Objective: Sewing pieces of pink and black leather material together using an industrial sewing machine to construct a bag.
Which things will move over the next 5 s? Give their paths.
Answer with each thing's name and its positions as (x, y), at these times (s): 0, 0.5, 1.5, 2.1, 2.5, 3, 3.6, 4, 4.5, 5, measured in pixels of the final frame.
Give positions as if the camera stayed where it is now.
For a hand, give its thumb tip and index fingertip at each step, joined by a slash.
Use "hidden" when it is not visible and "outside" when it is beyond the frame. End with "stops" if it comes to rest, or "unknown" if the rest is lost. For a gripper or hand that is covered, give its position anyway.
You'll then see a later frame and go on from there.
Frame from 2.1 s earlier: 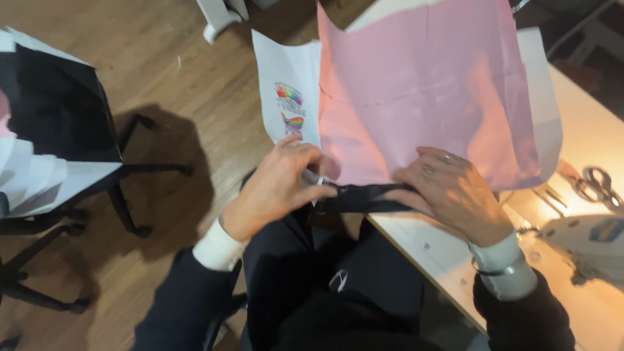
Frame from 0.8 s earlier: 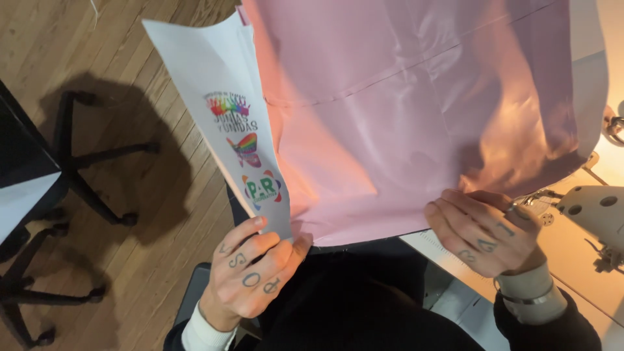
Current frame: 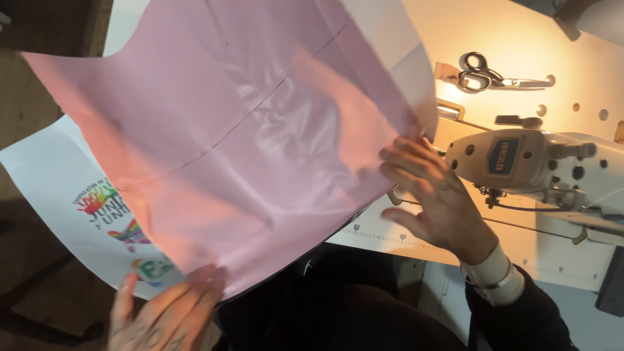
pink, black and white leather bag: (249, 151) (218, 153) (250, 135) (256, 93) (266, 110) (269, 130) (273, 134) (260, 104) stops
left hand: (198, 303)/(208, 282) (85, 297)/(101, 274) (155, 216)/(150, 205) (266, 199)/(258, 168) (350, 173)/(348, 161) (341, 167)/(343, 171) (422, 225)/(395, 216) (391, 194)/(383, 200) (340, 174)/(326, 184) (395, 173)/(384, 203)
right hand: (386, 201)/(392, 167) (402, 200)/(391, 186) (394, 91)/(407, 81) (345, 158)/(348, 157) (345, 217)/(349, 216) (398, 217)/(406, 203) (455, 234)/(475, 196) outside outside (497, 335)/(486, 301)

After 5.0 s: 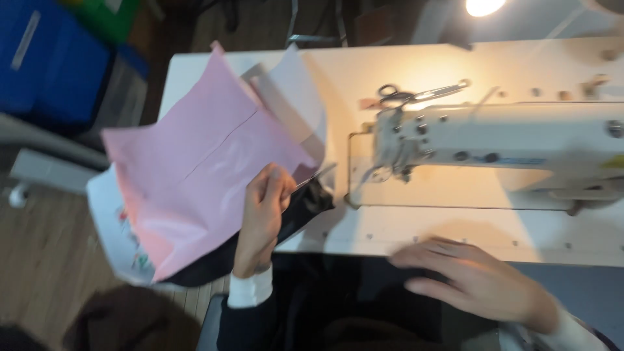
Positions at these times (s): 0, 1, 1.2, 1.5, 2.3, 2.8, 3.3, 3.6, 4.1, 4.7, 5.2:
pink, black and white leather bag: (219, 171) (225, 196) (212, 207) (223, 196) (249, 197) (246, 187) (243, 203) (240, 194) (222, 220) (148, 280) (154, 305)
left hand: (279, 170)/(283, 193) outside outside outside (169, 293)/(164, 298) (109, 285)/(114, 282) (110, 314)/(91, 322) (117, 301)/(104, 300) (65, 319)/(40, 319) outside outside
right hand: (415, 284)/(400, 256) (293, 204)/(294, 197) (274, 208)/(272, 194) (272, 241)/(260, 227) (257, 202)/(250, 184) (166, 271)/(151, 271) (141, 266)/(124, 277) (126, 286)/(110, 287) (75, 298)/(32, 311) (11, 284)/outside outside

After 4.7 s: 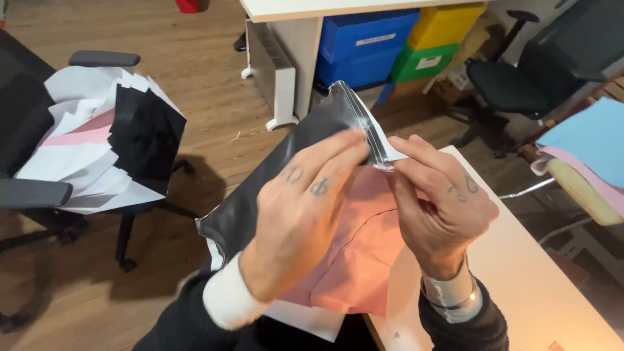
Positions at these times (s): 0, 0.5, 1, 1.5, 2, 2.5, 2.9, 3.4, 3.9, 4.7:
pink, black and white leather bag: (336, 214) (331, 229) (370, 183) (410, 191) (431, 216) (402, 203) (395, 211) (370, 240) (373, 237) (372, 213)
left hand: (344, 177)/(356, 153) (334, 181)/(337, 153) (319, 129)/(320, 116) (322, 135)/(322, 120) (379, 150)/(381, 135) (366, 169)/(365, 154) (373, 169)/(368, 157) (379, 174)/(381, 179) (357, 196)/(373, 175) (363, 218)/(374, 189)
right hand: (386, 166)/(393, 161) (375, 169)/(384, 167) (423, 177)/(430, 164) (480, 189)/(496, 173) (428, 189)/(454, 145) (428, 150)/(434, 137) (429, 162)/(433, 155) (407, 187)/(410, 181) (400, 182)/(404, 176) (401, 208)/(401, 184)

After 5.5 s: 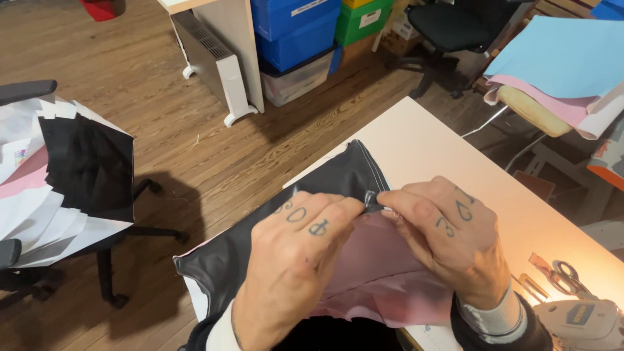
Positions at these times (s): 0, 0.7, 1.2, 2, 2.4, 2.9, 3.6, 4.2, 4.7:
pink, black and white leather bag: (356, 249) (347, 219) (292, 172) (362, 140) (358, 142) (353, 150) stops
left hand: (350, 223)/(358, 205) (314, 193)/(323, 178) unknown
right hand: (386, 208)/(387, 194) (419, 184)/(423, 167) (484, 205)/(485, 199) (478, 199)/(473, 205) (391, 251)/(392, 253) outside outside outside outside

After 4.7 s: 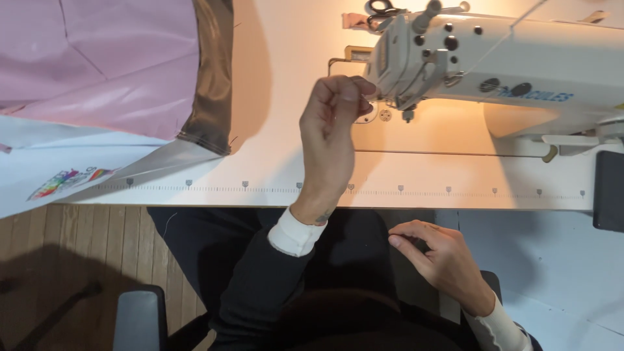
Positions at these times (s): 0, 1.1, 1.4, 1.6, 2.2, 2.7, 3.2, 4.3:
left hand: (350, 90)/(359, 95) (290, 201)/(286, 201) (307, 160)/(308, 133) (362, 144)/(386, 137) (387, 104)/(387, 102) (375, 128)/(407, 110) (355, 133)/(358, 123) (362, 230)/(366, 223)
right hand: (394, 240)/(394, 234) (386, 152)/(371, 130) (396, 141)/(380, 154) (381, 152)/(375, 152) (376, 128)/(366, 131) (369, 161)/(358, 171) (387, 112)/(390, 120) (412, 212)/(409, 205)

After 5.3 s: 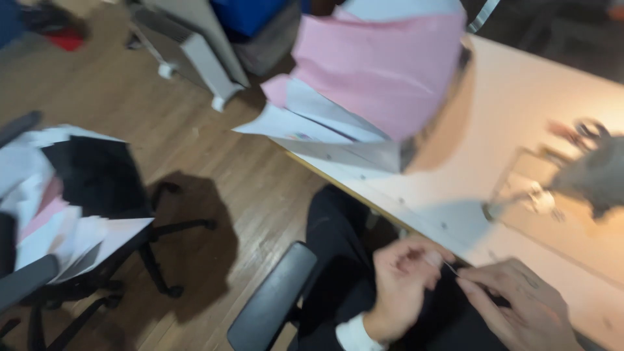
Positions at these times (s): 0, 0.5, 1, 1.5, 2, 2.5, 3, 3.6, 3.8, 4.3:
black-handled scissors: (597, 135) (597, 135) (597, 135) (597, 135) (597, 135) (597, 135) (602, 188) (538, 306) outside (457, 337)
left hand: (436, 257)/(444, 257) (469, 268)/(477, 265) (501, 293)/(508, 280) (497, 288)/(504, 284) (520, 280)/(522, 276) unknown
right hand: (468, 283)/(476, 271) (504, 306)/(518, 292) (523, 303)/(535, 289) (531, 322)/(540, 304) (613, 283)/(613, 277) outside outside outside outside outside

